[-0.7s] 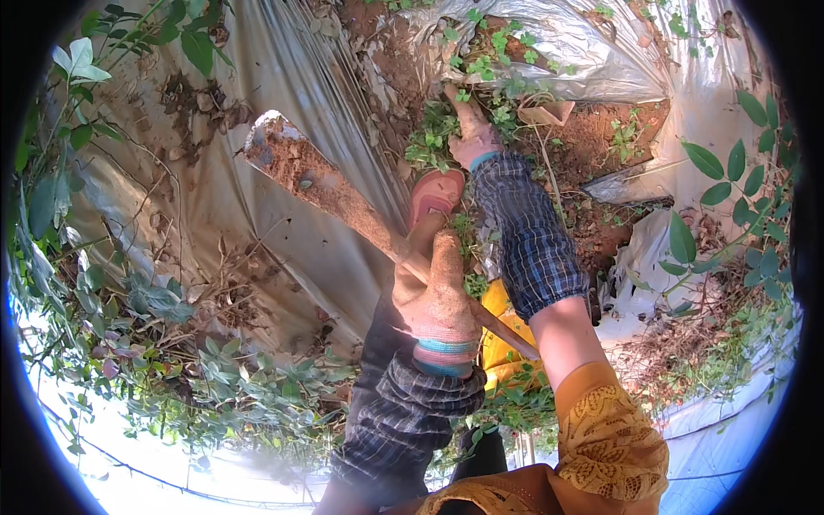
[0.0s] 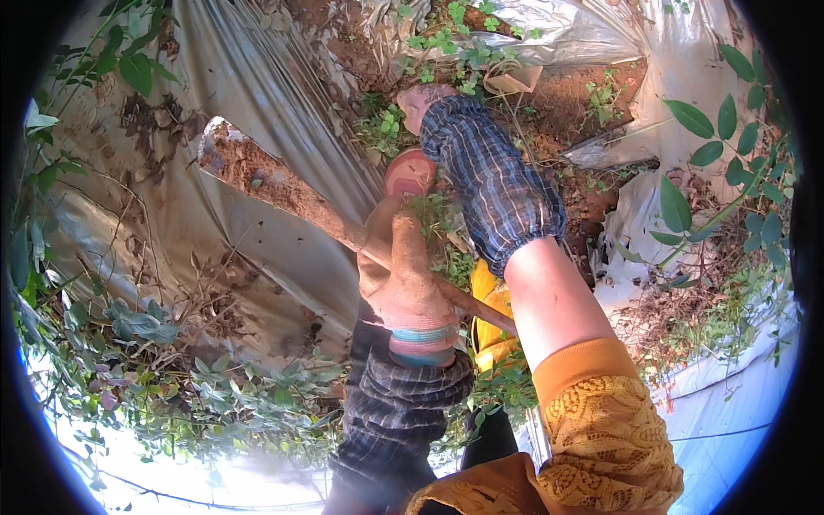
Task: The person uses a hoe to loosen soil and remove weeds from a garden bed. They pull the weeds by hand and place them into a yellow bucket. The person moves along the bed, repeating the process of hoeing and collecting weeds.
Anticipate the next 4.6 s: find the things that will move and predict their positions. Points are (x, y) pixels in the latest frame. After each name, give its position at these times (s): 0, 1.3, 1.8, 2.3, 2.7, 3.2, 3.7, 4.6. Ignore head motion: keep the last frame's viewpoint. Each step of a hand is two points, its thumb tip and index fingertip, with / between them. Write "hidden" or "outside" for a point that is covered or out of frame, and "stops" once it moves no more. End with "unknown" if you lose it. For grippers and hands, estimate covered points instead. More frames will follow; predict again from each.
muddy wooden-handled hoe: (348, 233) (364, 247) (371, 245) (390, 243) (421, 240) (441, 227) (456, 248) (449, 242)
small bunch of green weeds: (384, 125) (424, 240) (427, 241) (439, 243) (459, 242) (468, 244) (479, 252) (481, 251)
leafy clump of green weeds: (444, 232) (444, 232) (444, 232) (444, 260) (445, 276) (452, 260) (408, 283) hidden
left hand: (414, 216)/(402, 202) (420, 231)/(402, 212) (416, 242)/(398, 221) (433, 238)/(411, 215) (459, 241)/(440, 217) (472, 242)/(461, 218) (484, 251)/(473, 228) (489, 251)/(469, 224)
right hand: (423, 114)/(422, 105) (457, 257)/(453, 240) (439, 237)/(431, 205) (427, 293)/(423, 283) (424, 296)/(427, 291) (432, 277)/(437, 276) (394, 280)/(395, 278) (413, 276)/(415, 277)

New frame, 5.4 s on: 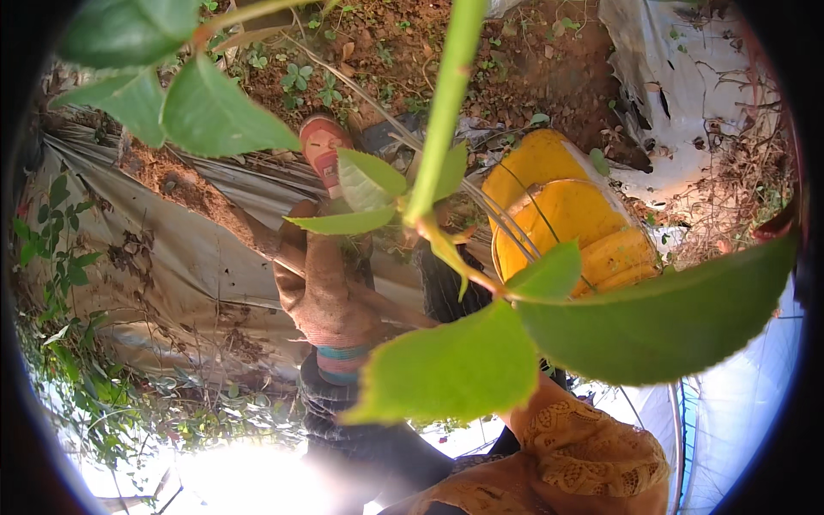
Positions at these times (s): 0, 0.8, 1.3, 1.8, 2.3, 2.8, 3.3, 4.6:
muddy wooden-handled hoe: (264, 242) (270, 217) (231, 242) (315, 415) (291, 432) (179, 422) (184, 471) (262, 54)
small bunch of green weeds: (350, 247) (367, 228) (294, 226) (368, 389) (354, 421) (224, 431) outside hidden
leafy clump of green weeds: hidden hidden (356, 239) (608, 327) hidden hidden hidden hidden
left hand: (315, 236)/(302, 209) (338, 232)/(316, 206) (267, 227)/(251, 200) (350, 413)/(320, 369) (332, 428)/(310, 396) (186, 416)/(178, 394) outside/(195, 479) (246, 39)/(250, 28)
right hand: (394, 237)/(394, 246) (431, 187)/(439, 186) (390, 236)/(395, 217) (589, 353)/(611, 323) (553, 284)/(560, 259) (574, 410)/(596, 388) outside/(327, 498) (224, 253)/(279, 185)

